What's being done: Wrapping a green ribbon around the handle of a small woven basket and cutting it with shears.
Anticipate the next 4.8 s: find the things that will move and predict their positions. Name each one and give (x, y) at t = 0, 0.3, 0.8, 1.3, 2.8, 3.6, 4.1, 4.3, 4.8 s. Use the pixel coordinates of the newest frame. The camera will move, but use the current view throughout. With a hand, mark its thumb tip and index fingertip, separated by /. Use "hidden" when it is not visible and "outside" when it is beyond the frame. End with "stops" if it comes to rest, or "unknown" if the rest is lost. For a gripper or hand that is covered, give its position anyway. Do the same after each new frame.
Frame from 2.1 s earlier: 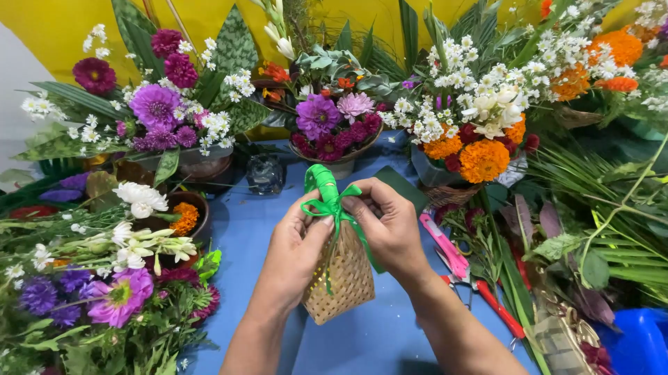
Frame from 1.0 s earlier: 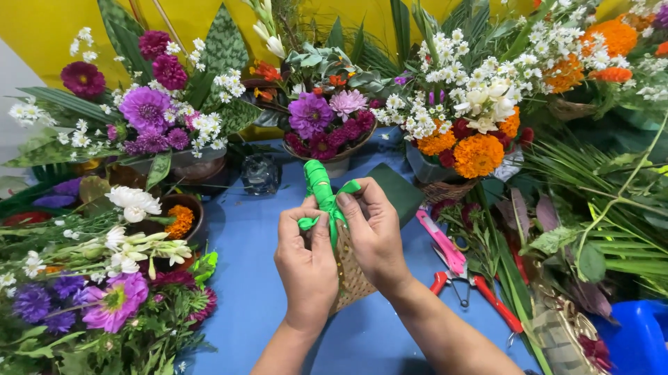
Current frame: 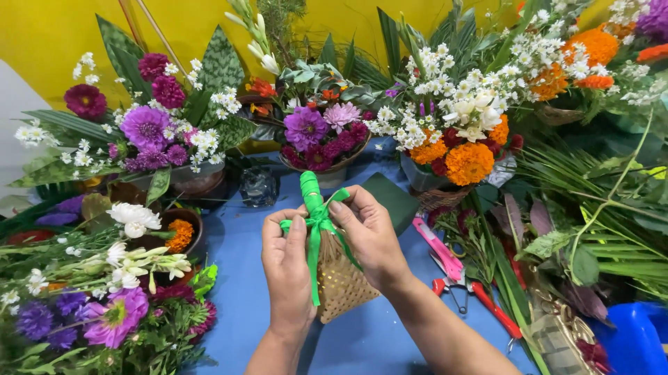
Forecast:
small woven basket: (342, 276) (340, 276) (318, 264) (310, 251) (310, 263) (305, 260) (300, 266) (304, 262) (303, 255)
green satin ribbon: (317, 214) (313, 215) (293, 213) (286, 209) (303, 231) (313, 244) (310, 249) (313, 252) (320, 253)
left hand: (297, 219)/(300, 219) (310, 222)/(291, 212) (294, 217)/(263, 203) (289, 213)/(251, 192) (308, 267)/(304, 238) (329, 274)/(316, 247) (309, 283)/(307, 282) (316, 279)/(317, 280) (325, 279)/(326, 261)
right hand: (333, 204)/(333, 209) (339, 200)/(333, 201) (321, 223)/(316, 218) (394, 169)/(382, 161) (320, 247)/(315, 231) (331, 261)/(336, 245) (326, 262)/(328, 250) (327, 268)/(330, 257) (340, 262)/(336, 255)

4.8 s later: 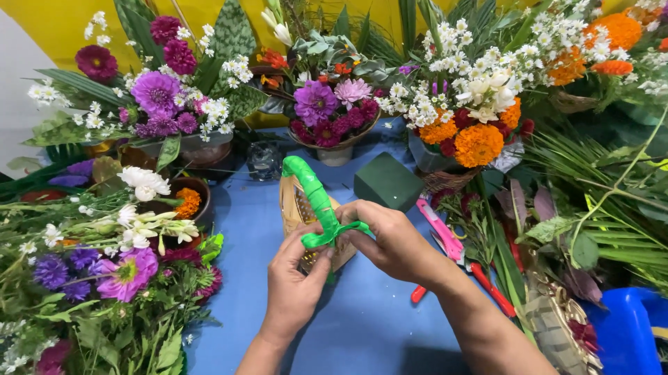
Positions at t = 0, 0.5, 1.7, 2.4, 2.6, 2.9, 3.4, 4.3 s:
small woven basket: (310, 224) (313, 220) (317, 221) (327, 236) (321, 235) (307, 215) (304, 213) (302, 209)
green satin ribbon: (327, 223) (323, 216) (323, 212) (311, 209) (297, 203) stops
left hand: (330, 248)/(332, 231) (330, 244)/(327, 237) (337, 222)/(332, 219) (325, 215)/(324, 207) (312, 210)/(308, 201) stops
right hand: (345, 233)/(342, 225) (346, 225)/(350, 221) (348, 206)/(339, 204) (334, 209)/(327, 198) (334, 211)/(340, 204) (308, 243)/(311, 232) (319, 229)/(323, 238) (325, 239)/(326, 246)

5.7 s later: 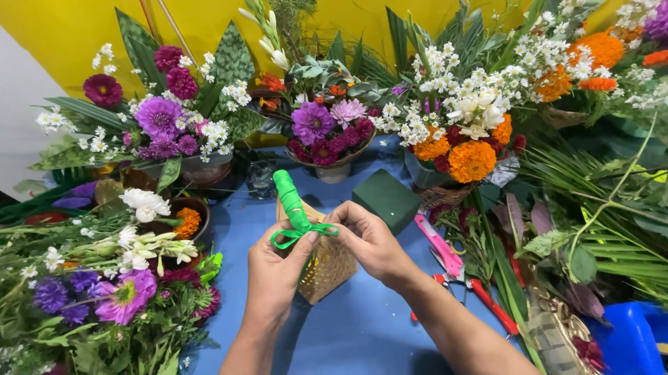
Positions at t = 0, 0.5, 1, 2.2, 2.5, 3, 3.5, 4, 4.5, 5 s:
small woven basket: (324, 262) (323, 262) (324, 266) (337, 268) (335, 272) (338, 271) (328, 260) (342, 267) (315, 266) (326, 271)
green satin ribbon: (302, 224) (303, 225) (305, 221) (315, 223) (316, 226) (323, 226) (328, 226) (320, 223) (308, 215) (307, 214)
left hand: (316, 233)/(314, 223) (316, 233)/(314, 223) (316, 233)/(303, 221) (308, 240)/(307, 238) (319, 248)/(314, 244) (327, 250)/(327, 252) (333, 254)/(337, 253) (326, 231)/(328, 224) (314, 219)/(309, 220) (310, 219)/(309, 210)
right hand: (329, 226)/(332, 231) (333, 222)/(334, 229) (324, 236)/(319, 218) (329, 224)/(329, 221) (332, 226)/(332, 226) (340, 220)/(338, 226) (345, 217)/(345, 229) (349, 218)/(346, 201) (320, 253)/(329, 254) (336, 239)/(343, 237)

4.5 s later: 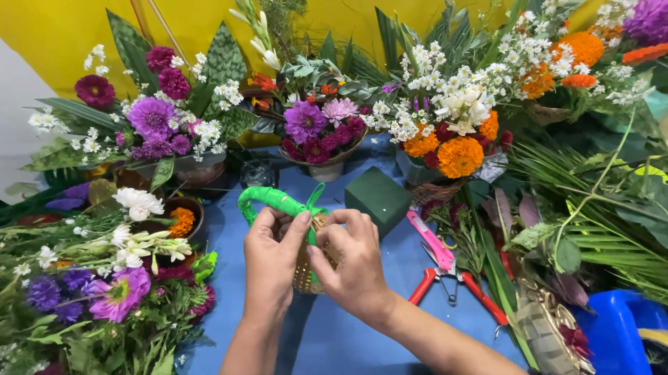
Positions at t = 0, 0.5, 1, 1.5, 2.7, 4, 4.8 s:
small woven basket: (308, 260) (319, 265) (316, 262) (312, 259) (288, 246) (286, 247) (282, 245)
green satin ribbon: (301, 210) (300, 210) (299, 209) (294, 206) (259, 198) (255, 199) (252, 197)
red-handled shears: (448, 274) (448, 274) (448, 274) (448, 274) (448, 274) (435, 279) (421, 319)
pink utility knife: (430, 240) (430, 240) (430, 240) (430, 240) (420, 236) (374, 253) (374, 253)
left hand: (307, 214)/(301, 215) (303, 214)/(301, 206) (301, 214)/(298, 212) (298, 211)/(292, 218) (256, 205)/(250, 200) (255, 206)/(246, 202) (252, 203)/(243, 200)
right hand: (312, 248)/(321, 248) (328, 234)/(335, 232) (326, 226)/(334, 228) (315, 240)/(328, 252) (425, 260)/(428, 253) (456, 283)/(434, 265) (422, 310)/(446, 302)

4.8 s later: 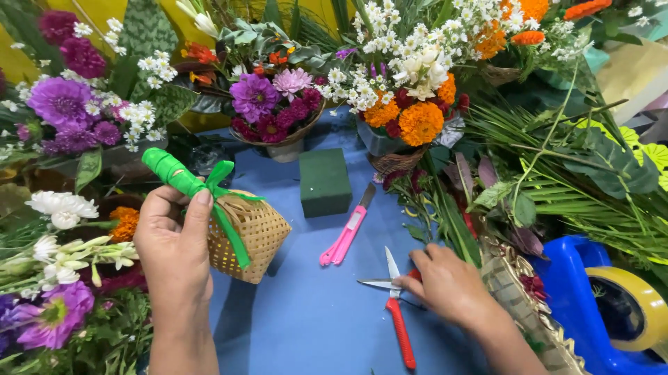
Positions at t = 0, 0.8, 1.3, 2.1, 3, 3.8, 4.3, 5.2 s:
small woven basket: (245, 234) (242, 234) (248, 237) (260, 243) (264, 242) (268, 244) (272, 245) (273, 242)
green satin ribbon: (202, 185) (187, 187) (213, 196) (226, 197) (236, 197) (246, 200) stops
red-handled shears: (398, 291) (402, 286) (391, 267) (273, 181) (361, 282) (357, 278) stops
left hand: (203, 193)/(192, 190) (185, 194)/(186, 178) (210, 204)/(201, 184) (228, 210)/(205, 188) (237, 213)/(246, 181) (255, 215)/(234, 159) (256, 212)/(212, 154) (254, 209)/(211, 153)
right hand: (396, 280)/(418, 269) (410, 308)/(417, 268) (385, 270)/(389, 254) (267, 198)/(278, 180) (364, 308)/(355, 247) (269, 207)/(272, 200) (275, 208)/(278, 207) (291, 206)/(292, 209)

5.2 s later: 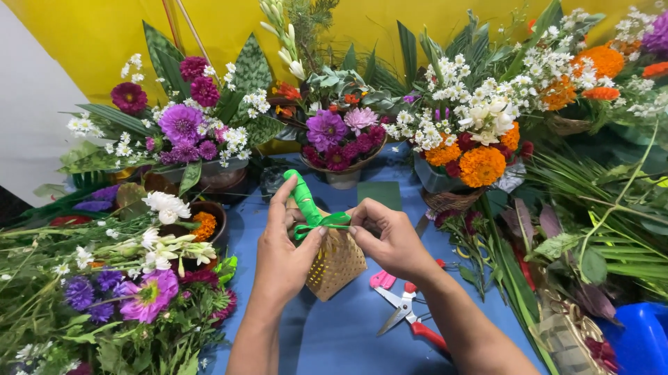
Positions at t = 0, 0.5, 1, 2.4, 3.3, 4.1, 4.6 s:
green satin ribbon: (315, 219) (315, 220) (318, 219) (343, 196) stops
left hand: (320, 229)/(291, 176) (318, 230)/(290, 178) (323, 234)/(301, 181) (336, 231)/(334, 237) (330, 243)/(319, 251) (323, 248)/(316, 253) (336, 239)/(324, 253)
right hand: (352, 230)/(352, 232) (352, 226)/(354, 229) (333, 244)/(328, 211) (344, 205)/(333, 203) stops

